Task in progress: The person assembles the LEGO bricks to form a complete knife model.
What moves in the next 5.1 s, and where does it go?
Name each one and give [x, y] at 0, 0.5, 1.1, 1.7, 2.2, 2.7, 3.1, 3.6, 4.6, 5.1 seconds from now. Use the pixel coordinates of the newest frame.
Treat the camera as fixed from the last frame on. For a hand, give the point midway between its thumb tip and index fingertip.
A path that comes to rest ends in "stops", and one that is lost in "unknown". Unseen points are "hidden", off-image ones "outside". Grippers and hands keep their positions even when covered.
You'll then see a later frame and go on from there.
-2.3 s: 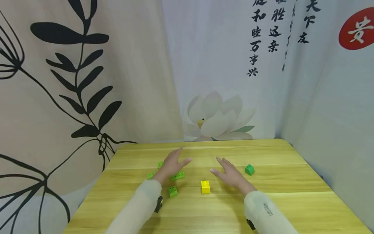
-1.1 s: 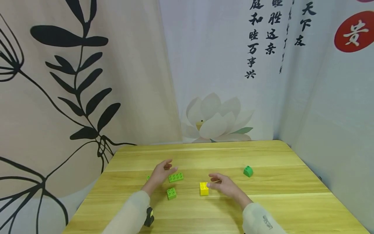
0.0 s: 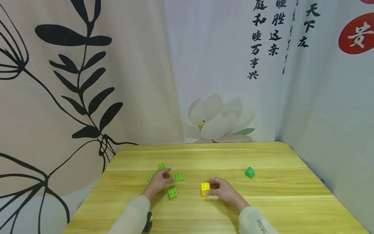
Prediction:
long lime green brick: [178, 177] [178, 177] [178, 177] [177, 175] [182, 165] [194, 169] [200, 175] [205, 181] stops
left hand: [170, 174] [171, 176] [172, 177] [171, 176] [177, 167] [189, 171] [194, 177] [200, 182] stops

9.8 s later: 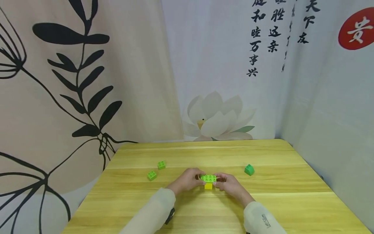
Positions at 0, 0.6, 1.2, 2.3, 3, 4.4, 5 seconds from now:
left hand: [203, 180] [203, 180] [201, 181] [201, 179] [202, 179] [191, 171] [174, 176]

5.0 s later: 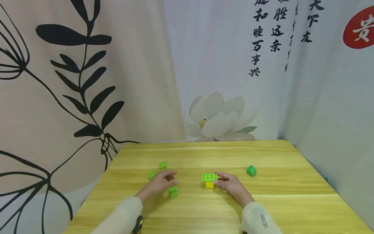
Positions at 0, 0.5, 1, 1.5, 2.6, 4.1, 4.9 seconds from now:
small lime green square brick: [174, 191] [174, 191] [174, 192] [174, 191] [188, 174] [209, 174] [209, 174]
left hand: [174, 177] [168, 187] [168, 190] [169, 192] [184, 175] [205, 173] [206, 175]

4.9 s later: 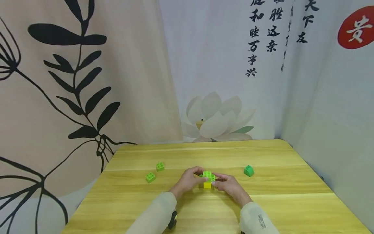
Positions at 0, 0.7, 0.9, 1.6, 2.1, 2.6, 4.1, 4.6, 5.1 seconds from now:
left hand: [203, 175] [204, 175] [203, 175] [203, 175] [203, 176] [203, 178] [150, 165] [144, 172] [146, 175]

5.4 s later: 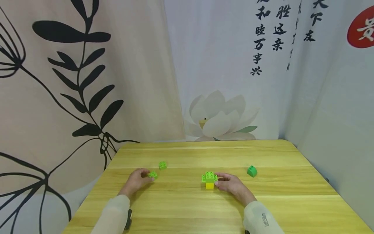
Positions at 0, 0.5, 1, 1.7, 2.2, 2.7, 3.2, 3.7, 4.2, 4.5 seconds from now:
yellow square brick: [210, 186] [210, 186] [209, 185] [209, 186] [209, 186] [215, 193] stops
long lime green brick: [210, 179] [210, 180] [209, 180] [210, 180] [209, 179] [215, 186] stops
small lime green square brick: [210, 175] [210, 175] [209, 175] [210, 175] [209, 176] [215, 182] stops
small lime green square brick: [153, 175] [153, 175] [157, 164] [179, 159] [193, 161] [209, 171] [216, 175] [219, 177] stops
left hand: [148, 175] [149, 176] [153, 165] [175, 161] [189, 161] [204, 172] [210, 176] [212, 177] stops
right hand: [211, 178] [211, 178] [211, 178] [211, 178] [211, 178] [216, 185] stops

